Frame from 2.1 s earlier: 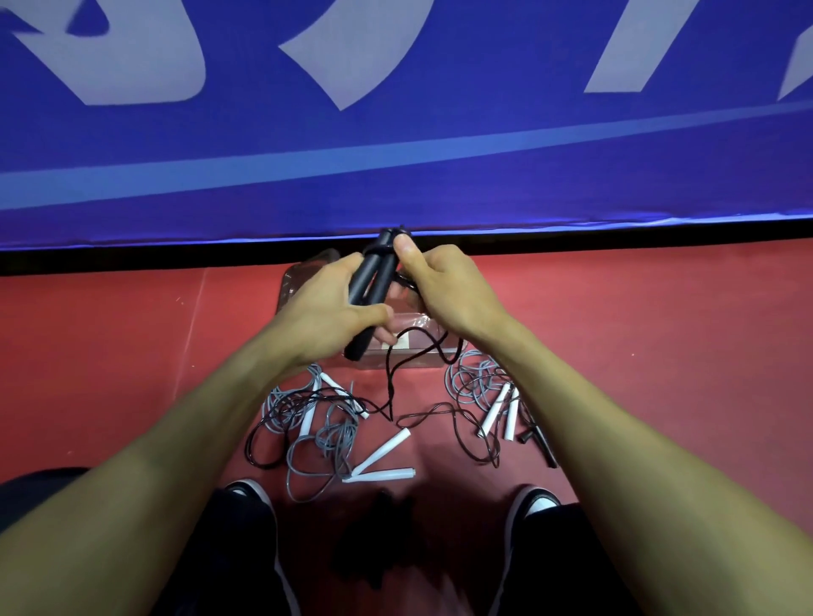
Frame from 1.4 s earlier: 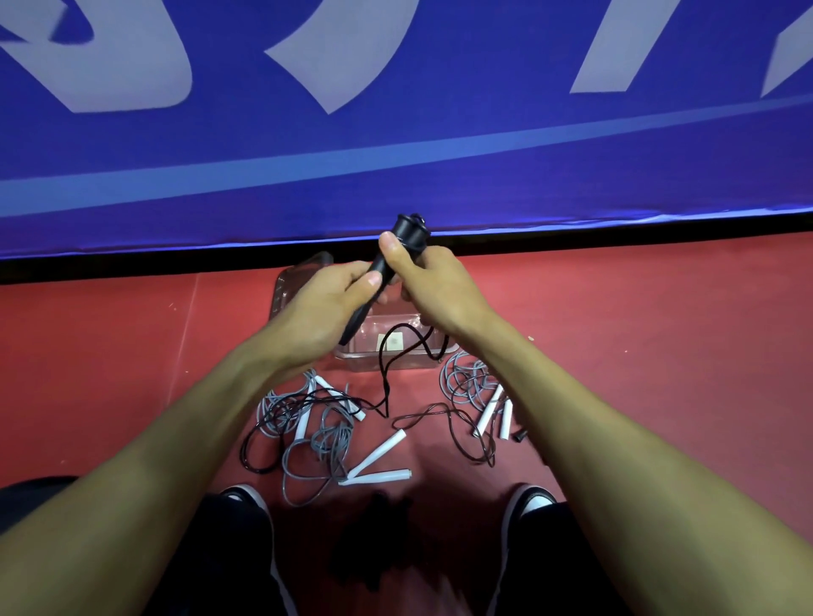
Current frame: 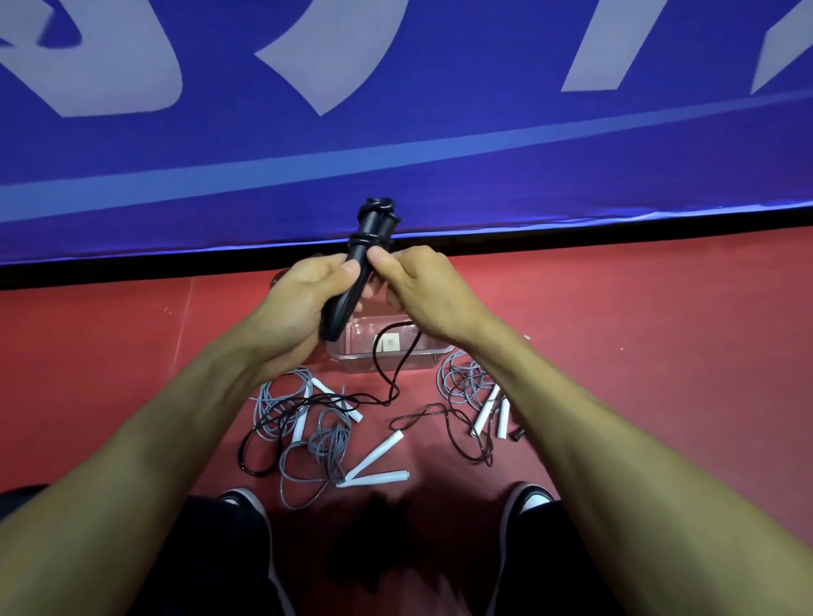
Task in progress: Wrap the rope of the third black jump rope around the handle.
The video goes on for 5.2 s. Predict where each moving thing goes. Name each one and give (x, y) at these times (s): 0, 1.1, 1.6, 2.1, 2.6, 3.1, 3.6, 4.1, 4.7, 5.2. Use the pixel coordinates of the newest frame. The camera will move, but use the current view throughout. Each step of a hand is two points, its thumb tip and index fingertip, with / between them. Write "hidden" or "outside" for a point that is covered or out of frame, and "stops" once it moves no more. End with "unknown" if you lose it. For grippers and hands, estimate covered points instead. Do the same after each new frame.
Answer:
black jump rope: (360, 264) (358, 279) (361, 259) (345, 269) (353, 268) (351, 261) (350, 281) (353, 268) (359, 273) (374, 259)
left hand: (356, 267)/(375, 286) (380, 307)/(380, 267) (367, 262)/(380, 282) (370, 294)/(357, 281) (341, 247)/(377, 274) (372, 274)/(377, 278) (378, 309)/(355, 279) (345, 241)/(379, 281) (353, 243)/(378, 293) (335, 259)/(355, 278)
right hand: (373, 246)/(376, 300) (362, 250)/(388, 304) (374, 256)/(384, 305) (367, 275)/(371, 315) (373, 280)/(379, 302) (371, 279)/(376, 310) (369, 308)/(382, 332) (356, 268)/(372, 321) (361, 249)/(387, 312) (347, 254)/(368, 317)

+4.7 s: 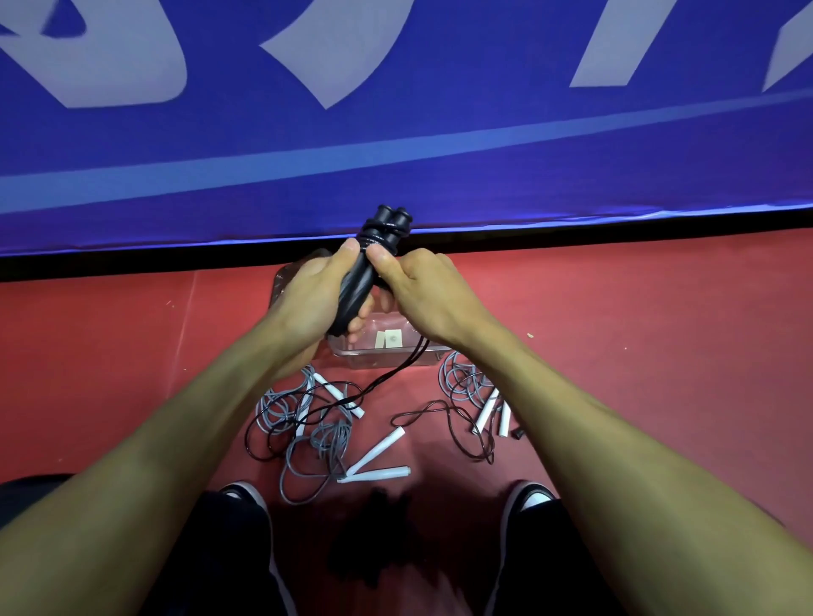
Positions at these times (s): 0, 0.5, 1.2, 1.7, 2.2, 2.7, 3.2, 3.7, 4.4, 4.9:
black jump rope: (363, 268) (379, 254) (364, 264) (382, 252) (393, 257) (383, 255) (395, 251) (396, 254) (357, 250) (364, 245)
left hand: (358, 238)/(383, 288) (339, 254)/(360, 273) (380, 278)/(367, 272) (389, 289)/(365, 260) (397, 300)/(362, 272) (381, 302)/(381, 288) (384, 280)/(400, 273) (392, 290)/(384, 246) (375, 284)/(360, 268) (361, 246)/(372, 263)
right hand: (366, 243)/(392, 308) (352, 249)/(372, 313) (377, 245)/(404, 319) (358, 254)/(390, 297) (370, 245)/(383, 303) (361, 252)/(377, 314) (368, 243)/(391, 302) (368, 242)/(376, 298) (365, 258)/(385, 320) (397, 271)/(383, 312)

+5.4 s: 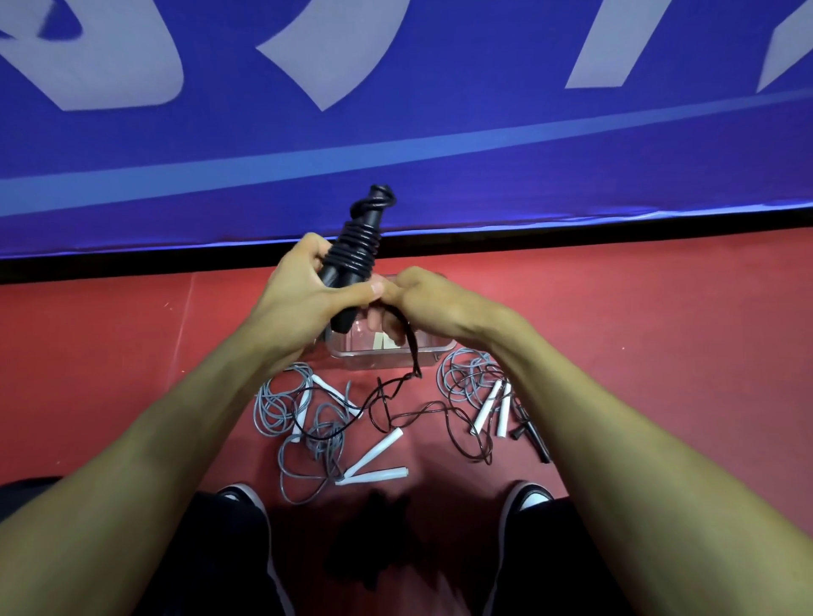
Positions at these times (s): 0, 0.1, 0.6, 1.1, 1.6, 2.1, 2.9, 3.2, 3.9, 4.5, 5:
black jump rope: (354, 257) (346, 256) (354, 254) (356, 259) (343, 264) (369, 275) (344, 270) (338, 266) (344, 259) (345, 261) (344, 267)
left hand: (389, 293)/(345, 267) (376, 295)/(342, 263) (350, 240)/(376, 269) (373, 279)/(372, 275) (373, 297)/(345, 258) (374, 258)/(372, 267) (395, 302)/(355, 265) (377, 272)/(350, 261) (376, 262)/(343, 260) (343, 244)/(358, 249) (383, 283)/(351, 261)
right hand: (370, 280)/(378, 330) (373, 273)/(378, 321) (352, 261)/(368, 320) (366, 268)/(388, 325) (363, 267)/(377, 321) (384, 315)/(398, 343) (379, 320)/(394, 346) (341, 302)/(368, 336) (351, 292)/(416, 316) (364, 281)/(377, 324) (372, 295)/(395, 323)

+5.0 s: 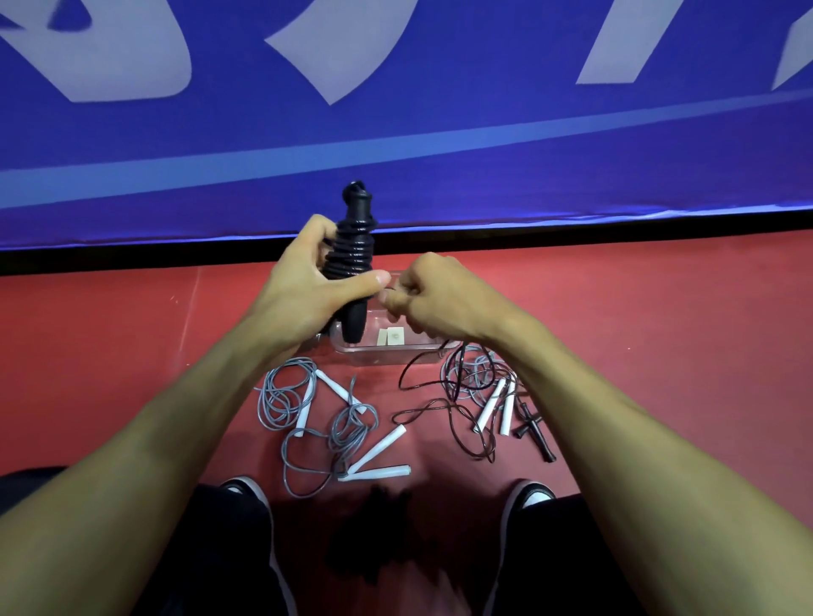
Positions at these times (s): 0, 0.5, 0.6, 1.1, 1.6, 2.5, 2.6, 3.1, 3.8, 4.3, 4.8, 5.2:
black jump rope: (351, 262) (360, 274) (367, 277) (345, 266) (361, 274) (364, 275) (372, 281) (351, 274) (359, 306) (343, 285) (359, 314) (353, 288)
left hand: (390, 278)/(358, 255) (367, 234)/(370, 253) (368, 241)/(385, 258) (387, 270)/(349, 243) (359, 222)/(384, 258) (363, 247)/(385, 255) (377, 262)/(397, 269) (389, 276)/(350, 262) (385, 278)/(378, 284) (388, 294)/(360, 278) (390, 279)/(385, 292) (375, 248)/(371, 262)
right hand: (379, 290)/(401, 319) (358, 299)/(393, 318) (363, 306)/(402, 315) (374, 308)/(390, 330) (356, 287)/(383, 324) (378, 297)/(382, 311) (387, 301)/(383, 313) (394, 305)/(407, 322) (389, 292)/(403, 323) (374, 304)/(395, 322) (396, 284)/(409, 316) (401, 307)/(396, 323)

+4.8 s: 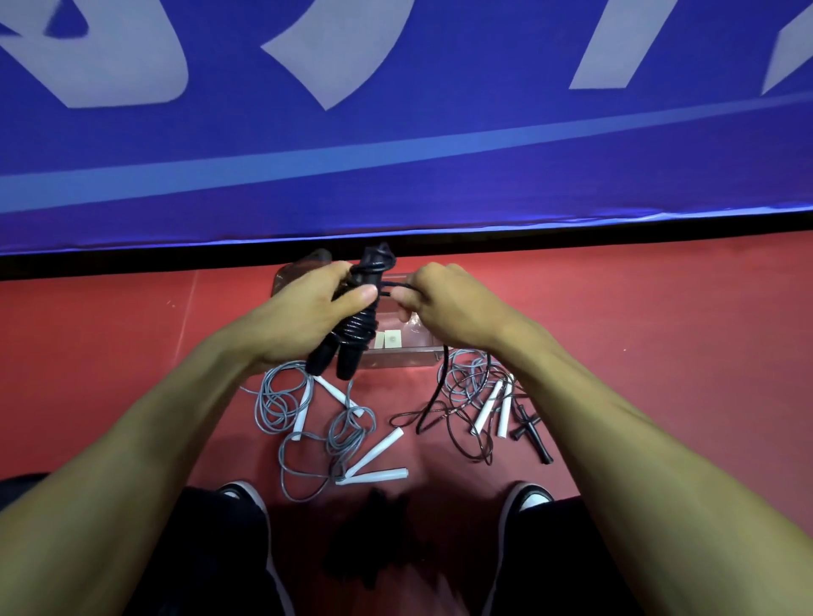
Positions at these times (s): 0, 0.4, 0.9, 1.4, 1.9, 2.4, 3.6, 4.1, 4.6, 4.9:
black jump rope: (354, 318) (349, 292) (344, 289) (362, 320) (337, 288) (339, 302) (339, 288) (351, 303) (345, 286) (340, 284)
left hand: (385, 283)/(380, 295) (370, 253)/(366, 266) (380, 286)/(354, 266) (386, 298)/(400, 284) (390, 295)/(350, 272) (366, 274)/(357, 277) (389, 290)/(354, 273) (360, 243)/(367, 284) (387, 286)/(371, 281) (375, 282)/(354, 272)
right hand: (391, 287)/(405, 320) (396, 310)/(391, 327) (366, 312)/(379, 329) (392, 313)/(412, 322) (404, 311)/(401, 325) (405, 294)/(395, 312) (373, 288)/(377, 320) (353, 309)/(392, 325) (364, 299)/(383, 321) (393, 290)/(400, 309)

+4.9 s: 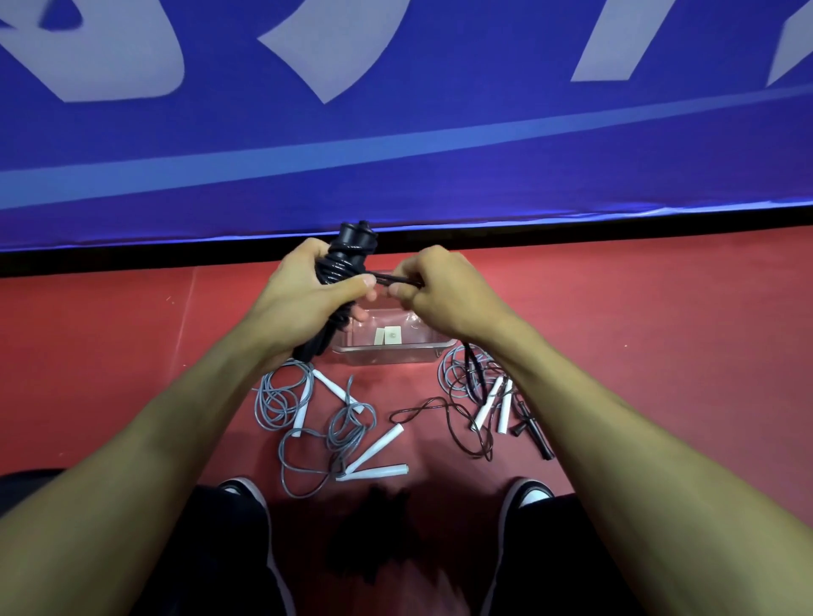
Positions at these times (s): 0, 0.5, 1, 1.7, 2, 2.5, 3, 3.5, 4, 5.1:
black jump rope: (338, 279) (356, 282) (341, 278) (358, 280) (349, 276) (363, 284) (360, 288) (374, 288) (394, 331) (414, 485)
left hand: (373, 277)/(353, 267) (389, 294)/(381, 279) (386, 276)/(351, 258) (382, 294)/(368, 278) (385, 283)/(351, 264) (396, 301)/(382, 280) (401, 291)/(375, 279) (392, 299)/(369, 267) (394, 343)/(398, 328) (402, 499)/(412, 486)
right hand: (391, 286)/(399, 304) (385, 288)/(395, 309) (364, 294)/(390, 314) (379, 320)/(404, 315) (372, 320)/(393, 314) (368, 319)/(377, 300) (381, 329)/(388, 308) (392, 324)/(392, 296) (415, 371)/(410, 348) (423, 493)/(431, 496)

